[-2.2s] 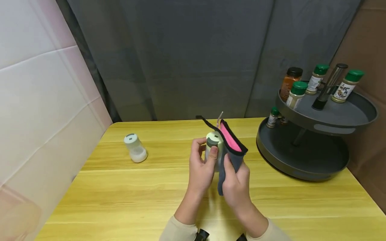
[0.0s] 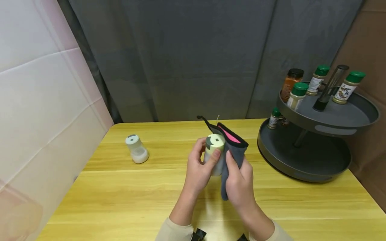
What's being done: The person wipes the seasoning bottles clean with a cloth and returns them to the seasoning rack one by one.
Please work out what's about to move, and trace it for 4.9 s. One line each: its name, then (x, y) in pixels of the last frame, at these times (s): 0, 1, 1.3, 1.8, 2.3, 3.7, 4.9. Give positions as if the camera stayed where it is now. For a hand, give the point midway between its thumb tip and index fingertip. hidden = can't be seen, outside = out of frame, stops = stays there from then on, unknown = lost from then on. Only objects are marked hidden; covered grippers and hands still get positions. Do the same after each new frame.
gray and pink cleaning cloth: (233, 154) (231, 162) (233, 156) (232, 155) (235, 152) (228, 165) (235, 153)

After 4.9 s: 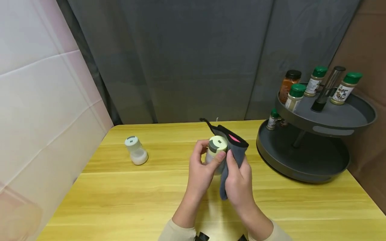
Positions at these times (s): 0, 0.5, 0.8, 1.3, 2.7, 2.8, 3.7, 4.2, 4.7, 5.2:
gray and pink cleaning cloth: (233, 154) (235, 153) (230, 161) (230, 158) (236, 154) (234, 153) (233, 154) (233, 157) (227, 163) (227, 164)

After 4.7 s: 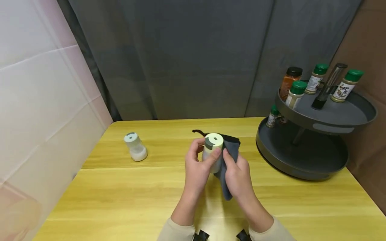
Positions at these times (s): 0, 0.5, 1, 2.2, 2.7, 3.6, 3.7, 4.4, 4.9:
glass seasoning bottle with pale yellow lid: (213, 151) (212, 151) (214, 150) (213, 151) (207, 156) (212, 153) (211, 152) (209, 152) (206, 150)
gray and pink cleaning cloth: (227, 161) (226, 161) (228, 161) (230, 151) (231, 154) (229, 151) (228, 153) (224, 164) (222, 163)
left hand: (208, 143) (207, 144) (209, 143) (210, 143) (193, 138) (208, 141) (207, 140) (204, 140) (200, 139)
right hand: (214, 147) (213, 149) (215, 150) (215, 146) (225, 143) (214, 147) (213, 149) (211, 151) (207, 155)

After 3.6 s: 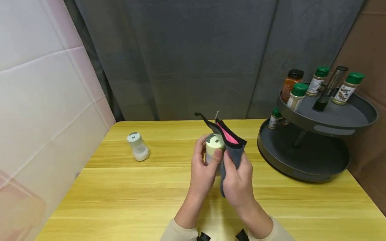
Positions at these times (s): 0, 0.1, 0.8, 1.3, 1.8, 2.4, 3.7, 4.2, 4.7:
gray and pink cleaning cloth: (231, 151) (230, 153) (226, 164) (224, 163) (223, 166) (223, 168) (225, 154) stops
left hand: (210, 141) (209, 140) (206, 140) (203, 139) (202, 139) (203, 139) (207, 143) stops
right hand: (216, 147) (215, 149) (213, 151) (209, 154) (209, 155) (211, 154) (212, 149) stops

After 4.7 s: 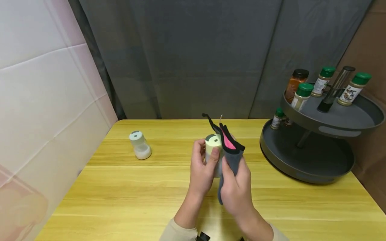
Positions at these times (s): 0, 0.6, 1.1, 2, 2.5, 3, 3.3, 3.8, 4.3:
gray and pink cleaning cloth: (230, 155) (228, 158) (226, 160) (229, 153) (233, 154) (233, 153) (228, 164) (225, 168) (231, 164)

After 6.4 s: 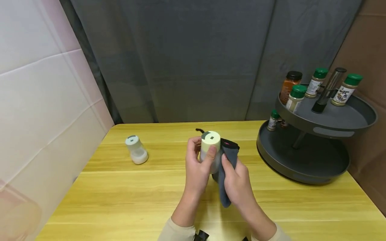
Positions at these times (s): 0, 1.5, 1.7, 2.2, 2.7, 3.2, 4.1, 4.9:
glass seasoning bottle with pale yellow lid: (210, 151) (215, 158) (214, 156) (211, 155) (213, 155) (215, 155) (213, 151) (210, 150)
gray and pink cleaning cloth: (226, 165) (232, 160) (231, 157) (228, 158) (228, 156) (231, 155) (230, 159) (226, 165)
left hand: (204, 141) (209, 149) (210, 148) (207, 145) (209, 146) (211, 146) (206, 142) (204, 140)

